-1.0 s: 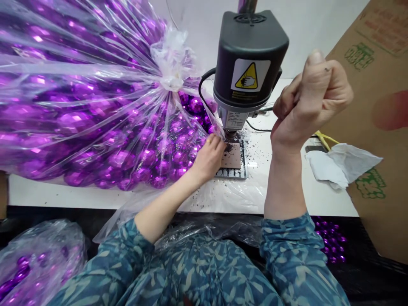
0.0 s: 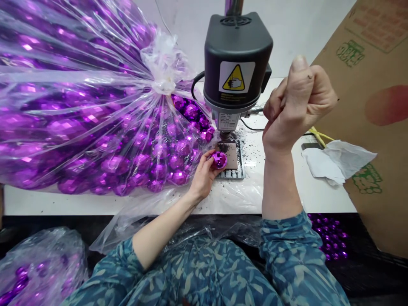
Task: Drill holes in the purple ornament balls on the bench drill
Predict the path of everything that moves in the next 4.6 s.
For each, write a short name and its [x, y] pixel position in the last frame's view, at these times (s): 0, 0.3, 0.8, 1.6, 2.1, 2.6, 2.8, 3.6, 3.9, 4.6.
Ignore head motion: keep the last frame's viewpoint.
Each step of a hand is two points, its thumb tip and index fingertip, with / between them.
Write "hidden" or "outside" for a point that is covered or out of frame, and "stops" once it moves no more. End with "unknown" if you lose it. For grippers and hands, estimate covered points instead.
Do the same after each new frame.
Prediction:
purple faceted ornament ball: [220, 160] [216, 154] [216, 149] [222, 151] [224, 152] [224, 152] [224, 152] [222, 153] [220, 221] hidden
left hand: [212, 155]/[215, 151] [212, 151]/[210, 145] [219, 153]/[211, 144] [225, 158]/[219, 145] [229, 159]/[220, 147] [228, 159]/[220, 146] [229, 159]/[221, 146] [227, 159]/[218, 148] [224, 229]/[229, 218] [207, 138]/[213, 135]
right hand: [305, 51]/[287, 104] [311, 51]/[288, 105] [311, 51]/[286, 107] [313, 53]/[290, 108] [312, 57]/[288, 110] [298, 100]/[284, 137] [283, 117]/[280, 144] [317, 44]/[290, 107] [313, 58]/[291, 103] [317, 52]/[290, 107]

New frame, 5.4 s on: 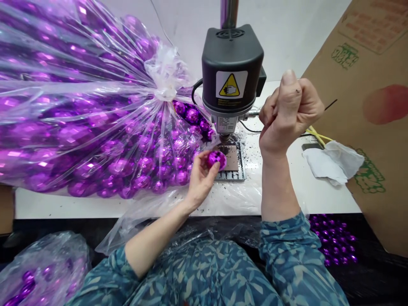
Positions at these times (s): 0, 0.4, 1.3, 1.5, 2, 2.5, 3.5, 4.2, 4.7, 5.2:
purple faceted ornament ball: [217, 161] [215, 152] [224, 154] [224, 154] [224, 154] [224, 154] hidden hidden hidden hidden
purple faceted ornament ball: hidden hidden hidden hidden hidden hidden hidden [202, 136] [229, 174] [214, 160]
left hand: [218, 162]/[212, 150] [218, 154]/[210, 148] [228, 160]/[220, 148] [228, 161]/[220, 148] [228, 160]/[220, 149] [228, 160]/[219, 149] [201, 140]/[209, 137] [203, 140]/[206, 133] [224, 167]/[221, 166] [217, 160]/[213, 152]
right hand: [307, 71]/[282, 112] [302, 75]/[281, 115] [289, 88]/[281, 128] [283, 102]/[274, 136] [270, 129]/[271, 150] [308, 32]/[286, 100] [302, 43]/[285, 98] [305, 42]/[285, 101] [310, 62]/[283, 103] [313, 63]/[284, 106]

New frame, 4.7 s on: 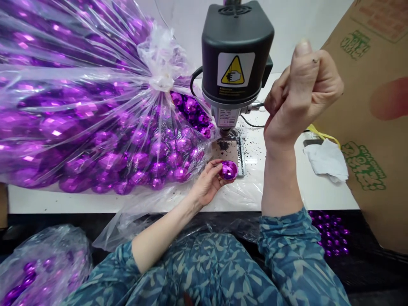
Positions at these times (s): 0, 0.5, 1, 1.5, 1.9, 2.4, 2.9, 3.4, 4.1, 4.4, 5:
purple faceted ornament ball: [229, 171] [214, 156] [216, 147] [221, 148] [224, 149] [224, 148] [224, 149] [224, 149] [206, 225] [204, 220] hidden
metal drill feed lever: [259, 105] [261, 105] [261, 105] [261, 105] [260, 105] [257, 109] [258, 113] [259, 106] stops
left hand: [224, 163]/[221, 162] [217, 156]/[213, 148] [216, 150]/[211, 139] [225, 153]/[217, 140] [230, 156]/[222, 143] [230, 155]/[221, 142] [229, 155]/[222, 143] [229, 155]/[221, 143] [213, 234]/[210, 223] [212, 159]/[221, 158] [206, 136]/[205, 116]
right hand: [336, 39]/[292, 93] [339, 39]/[294, 96] [319, 45]/[292, 100] [344, 51]/[294, 99] [321, 44]/[292, 106] [291, 97]/[281, 134] [276, 122]/[273, 143] [300, 77]/[285, 122] [305, 59]/[285, 110] [305, 61]/[281, 110] [305, 65]/[285, 114]

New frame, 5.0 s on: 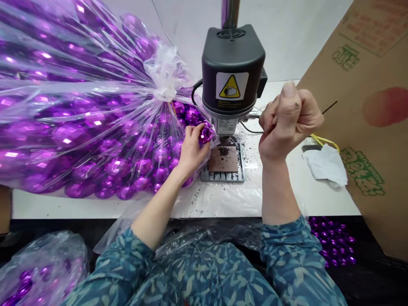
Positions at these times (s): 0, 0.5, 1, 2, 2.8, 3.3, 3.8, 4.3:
purple faceted ornament ball: [205, 134] [222, 168] [220, 162] [220, 154] [224, 156] stops
left hand: [206, 143]/[205, 125] [228, 175]/[219, 161] [224, 168]/[216, 155] [220, 161]/[218, 148] [227, 162]/[220, 149] stops
right hand: [291, 85]/[278, 125] [296, 83]/[277, 124] [289, 87]/[279, 127] [298, 88]/[282, 125] [291, 84]/[281, 126] [286, 106]/[275, 139] [271, 130]/[273, 150] [278, 105]/[278, 140]

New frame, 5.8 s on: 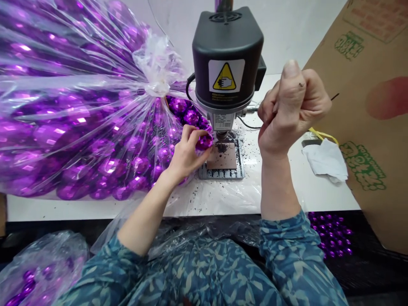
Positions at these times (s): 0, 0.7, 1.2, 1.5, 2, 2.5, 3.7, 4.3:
purple faceted ornament ball: [205, 142] [218, 153] [218, 152] [221, 153] [222, 152] [222, 152] hidden hidden
left hand: [211, 147]/[208, 132] [221, 159]/[216, 146] [220, 158]/[216, 144] [224, 159]/[219, 146] [227, 160]/[220, 145] [227, 159]/[220, 145] [202, 240]/[214, 233] [201, 146]/[214, 139]
right hand: [309, 51]/[286, 109] [310, 60]/[285, 110] [304, 62]/[283, 113] [304, 59]/[282, 114] [289, 91]/[278, 129] [270, 124]/[274, 147] [320, 45]/[285, 99] [306, 46]/[283, 101]

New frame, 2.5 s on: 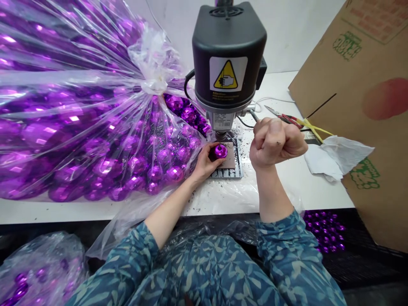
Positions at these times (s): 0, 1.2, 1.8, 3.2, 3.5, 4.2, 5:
purple faceted ornament ball: hidden hidden hidden [208, 148] [214, 149] [220, 151] [220, 151]
left hand: [226, 159]/[219, 144] [200, 240]/[212, 232] [200, 146]/[213, 138] [210, 149]/[203, 141] [216, 155]/[208, 144] [225, 157]/[217, 146] [224, 158]/[215, 147]
right hand: [271, 124]/[273, 147] [328, 43]/[286, 99] [312, 44]/[284, 100] [320, 55]/[287, 106] [318, 49]/[288, 109] [315, 51]/[285, 113] [269, 129]/[271, 149]

